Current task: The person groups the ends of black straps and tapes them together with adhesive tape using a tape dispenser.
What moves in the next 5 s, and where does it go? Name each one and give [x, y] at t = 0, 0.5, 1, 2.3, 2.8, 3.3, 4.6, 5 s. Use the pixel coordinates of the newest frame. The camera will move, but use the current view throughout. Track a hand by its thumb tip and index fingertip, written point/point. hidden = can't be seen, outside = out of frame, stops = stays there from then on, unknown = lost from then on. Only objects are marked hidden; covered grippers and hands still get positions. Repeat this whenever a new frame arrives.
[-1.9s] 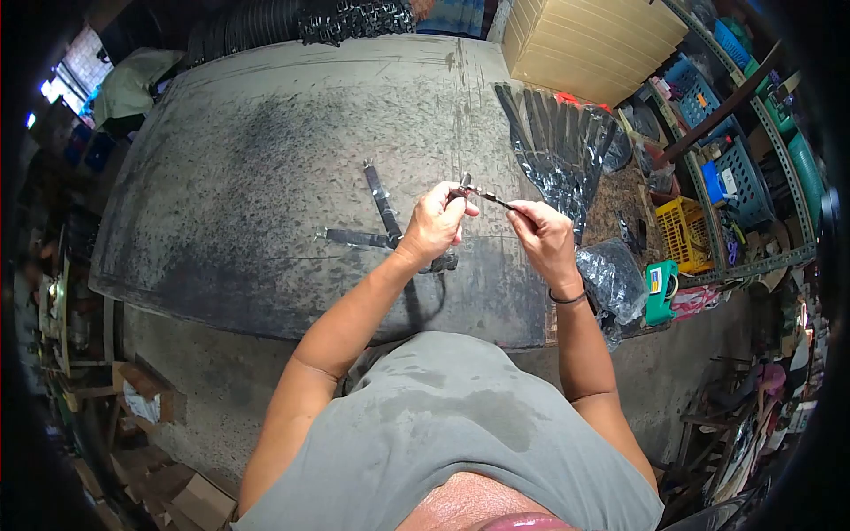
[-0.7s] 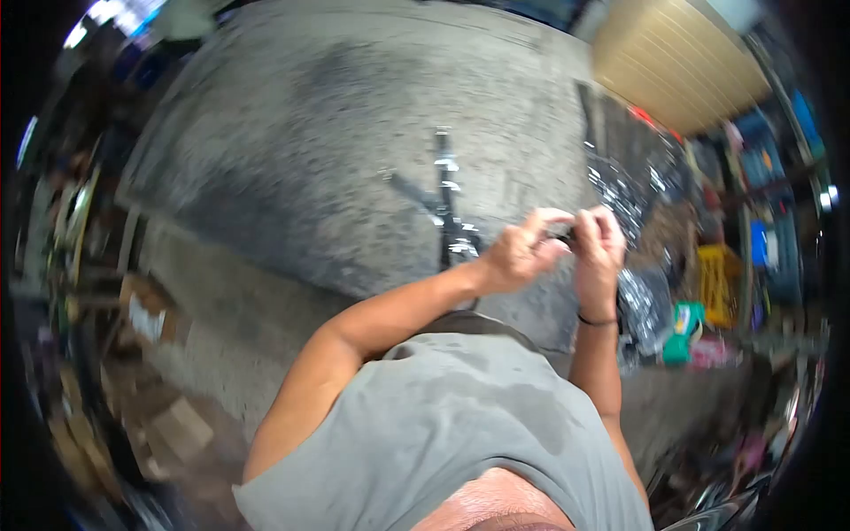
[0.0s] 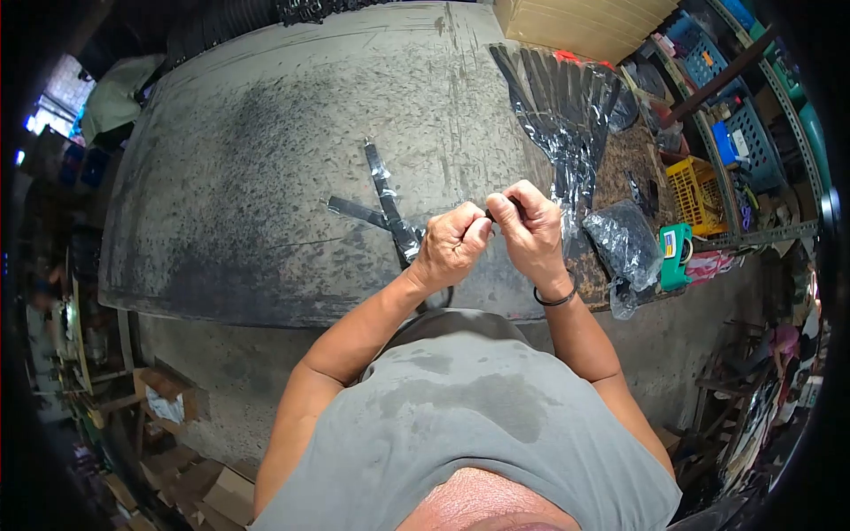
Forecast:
black Y-shaped strap in clear plastic: [406, 244] [404, 232] [406, 232] [538, 274] [602, 260] [422, 192] [389, 216] [389, 216]
short black clip tab: [494, 212] [511, 197] [510, 217] [625, 231] hidden hidden hidden hidden
short black clip tab: hidden hidden hidden hidden hidden hidden [620, 288] [613, 319]
left hand: [485, 224]/[484, 230] [497, 215]/[490, 193] [494, 217]/[489, 203] [611, 225]/[620, 245] [518, 326]/[533, 322] [299, 243]/[300, 243] [551, 219]/[557, 210] [560, 187]/[568, 185]
right hand: [490, 199]/[499, 210] [513, 181]/[511, 204] [520, 204]/[520, 218] [617, 230]/[619, 225] [741, 131]/[740, 113] [599, 148]/[597, 152] [617, 286]/[616, 288] [610, 327]/[606, 328]

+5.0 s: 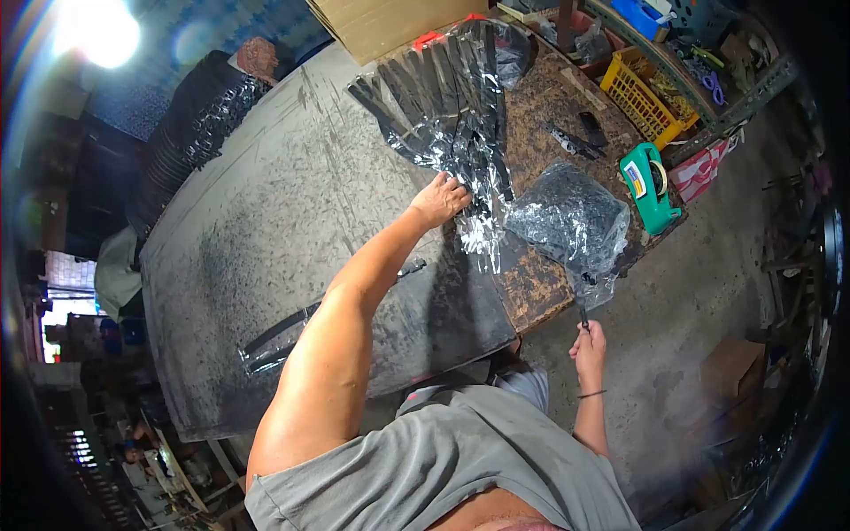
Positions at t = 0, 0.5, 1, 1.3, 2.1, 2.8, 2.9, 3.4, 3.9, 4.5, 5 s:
black Y-shaped strap in clear plastic: [458, 179] [345, 185] [320, 350] [315, 345] [302, 356] [289, 365] [289, 363] [305, 346] [308, 361] [287, 363] [314, 349]
short black clip tab: [583, 316] [540, 275] [300, 281] [314, 265] [302, 270] [291, 276] [297, 280] [312, 277] [278, 261] [266, 250] [304, 267]
left hand: [457, 204]/[467, 194] [326, 189]/[313, 197] [264, 261]/[261, 260] [247, 263]/[264, 237] unknown
right hand: [582, 327]/[578, 329] [529, 298]/[528, 301] [292, 298]/[289, 289] [305, 284]/[306, 290] unknown

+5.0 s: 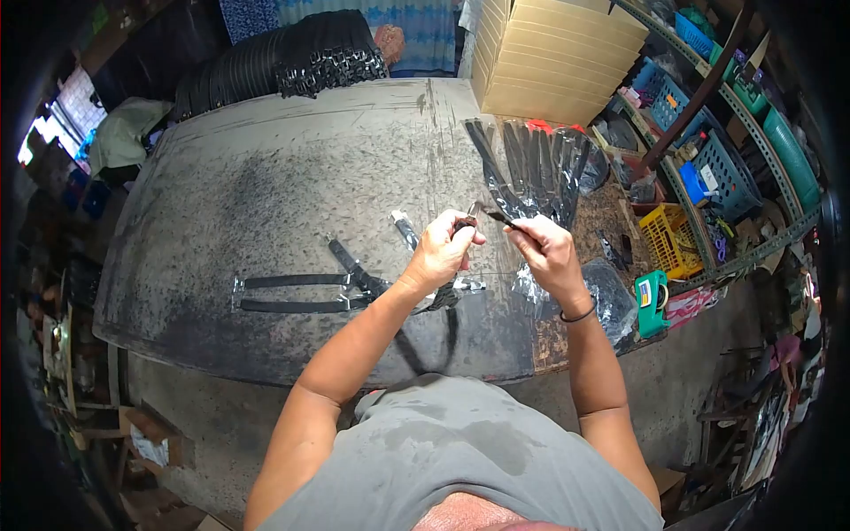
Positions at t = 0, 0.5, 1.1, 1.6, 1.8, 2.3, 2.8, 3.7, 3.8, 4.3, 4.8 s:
black Y-shaped strap in clear plastic: [432, 299] [406, 292] [403, 297] [405, 296] [405, 296] [407, 292] [403, 287] [397, 287] [398, 287] [417, 295] [435, 300]
short black clip tab: [506, 222] [497, 242] [489, 268] [504, 247] [500, 255] [507, 244] [506, 265] [508, 251] [509, 253] [517, 244] [514, 218]
left hand: [472, 229]/[475, 222] [492, 249]/[496, 229] [495, 281]/[496, 285] [492, 272]/[497, 266] [488, 269]/[493, 270] [501, 269]/[494, 250] [498, 277]/[492, 260] [501, 265]/[497, 243] [503, 267]/[497, 244] [485, 285]/[490, 279] [509, 240]/[518, 246]
right hand: [515, 232]/[514, 226] [504, 249]/[513, 241] [507, 239]/[491, 267] [510, 244]/[508, 257] [507, 250]/[505, 264] [518, 227]/[516, 244] [516, 250]/[516, 257] [517, 244]/[517, 254] [516, 245]/[516, 254] [522, 230]/[534, 240] [515, 209]/[518, 212]

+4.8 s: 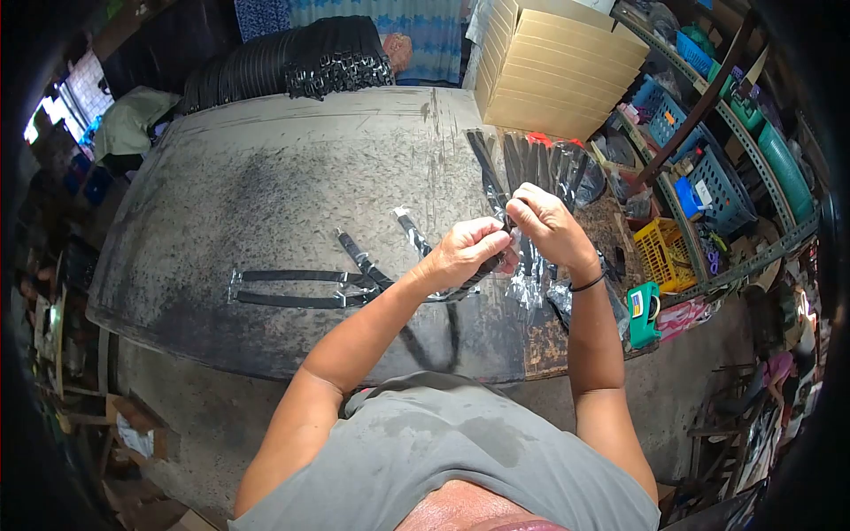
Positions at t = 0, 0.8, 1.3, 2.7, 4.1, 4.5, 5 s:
black Y-shaped strap in clear plastic: [432, 292] [551, 307] [494, 298] [361, 289] [353, 284] stops
black Y-shaped strap in clear plastic: hidden hidden hidden hidden hidden [532, 230] [507, 200]
short black clip tab: [510, 220] hidden hidden [456, 288] hidden hidden hidden
left hand: [504, 237]/[513, 244] [469, 376]/[502, 374] [340, 368]/[351, 366] [278, 294]/[259, 268] [519, 267]/[533, 261] [524, 257]/[527, 255] [479, 185]/[476, 176]
right hand: [511, 207]/[514, 211] [699, 168]/[693, 142] [681, 145]/[676, 134] [404, 311]/[417, 282] [584, 351]/[589, 352] [597, 353]/[598, 353] [595, 368]/[596, 365]

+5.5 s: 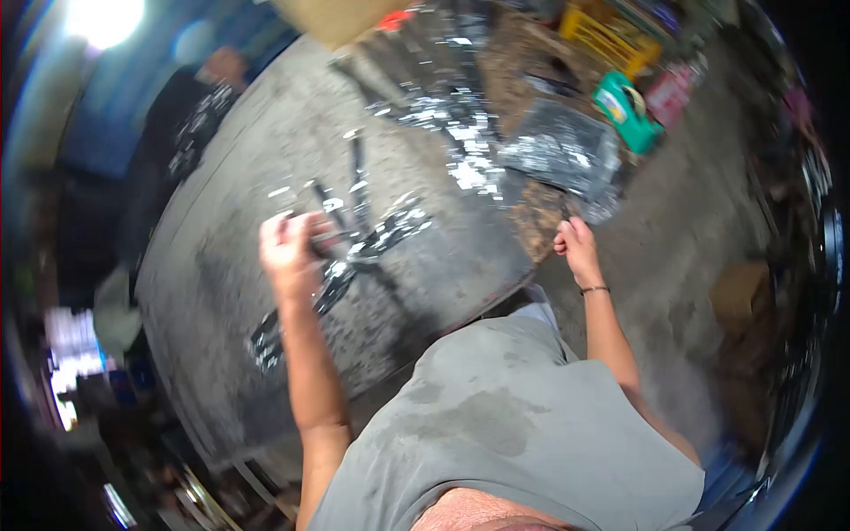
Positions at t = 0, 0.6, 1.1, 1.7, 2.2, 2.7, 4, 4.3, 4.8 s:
black Y-shaped strap in clear plastic: [348, 239] [358, 284] [339, 272] [353, 289] [352, 293] [345, 295] [351, 299] [351, 303] [346, 295]
short black clip tab: [564, 212] [363, 234] [346, 213] [328, 173] [329, 178] [329, 175] [317, 223] [330, 214] [367, 238]
left hand: [298, 215]/[291, 213] [294, 219]/[293, 204] [315, 217]/[320, 215] [356, 240]/[351, 231] [352, 238]/[350, 237] [355, 240]/[343, 219] [344, 236]/[356, 227] [348, 224]/[362, 211] [349, 254]/[366, 240]
right hand: [558, 223]/[557, 232] [352, 252]/[353, 250] [332, 228]/[337, 232] [327, 203]/[329, 194] [327, 218]/[321, 201] [327, 213]/[329, 199] [304, 243]/[298, 230] [335, 213]/[329, 204] [367, 201]/[375, 229]

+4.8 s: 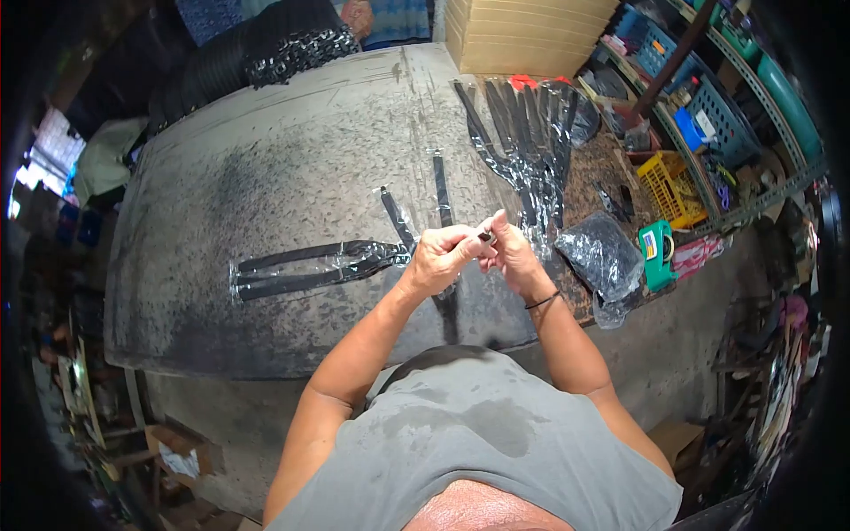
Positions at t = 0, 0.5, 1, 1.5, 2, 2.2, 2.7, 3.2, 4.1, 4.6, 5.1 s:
black Y-shaped strap in clear plastic: [436, 272] [436, 268] [430, 261] [424, 261] [424, 257] [423, 257] [422, 260] [422, 263] [420, 262] [417, 265] [438, 285]
short black clip tab: [487, 236] [492, 244] [494, 244] [499, 237] [504, 231] [500, 232] [487, 239] [489, 233] [488, 232] [487, 228] [496, 206]
left hand: [479, 239]/[489, 237] [480, 265]/[491, 266] [481, 267]/[490, 251] [480, 254]/[482, 249] [490, 254]/[484, 228] [484, 244]/[477, 223] [474, 245]/[472, 230] [477, 251]/[471, 223] [473, 242]/[469, 229] [472, 244]/[467, 225] [480, 239]/[481, 232]
right hand: [503, 209]/[485, 234] [504, 207]/[498, 237] [492, 224]/[500, 241] [484, 229]/[494, 240] [503, 208]/[498, 235] [496, 218]/[488, 241] [484, 234]/[482, 239] [489, 223]/[488, 237] [485, 224]/[492, 242] [488, 213]/[499, 230] [494, 182]/[505, 188]

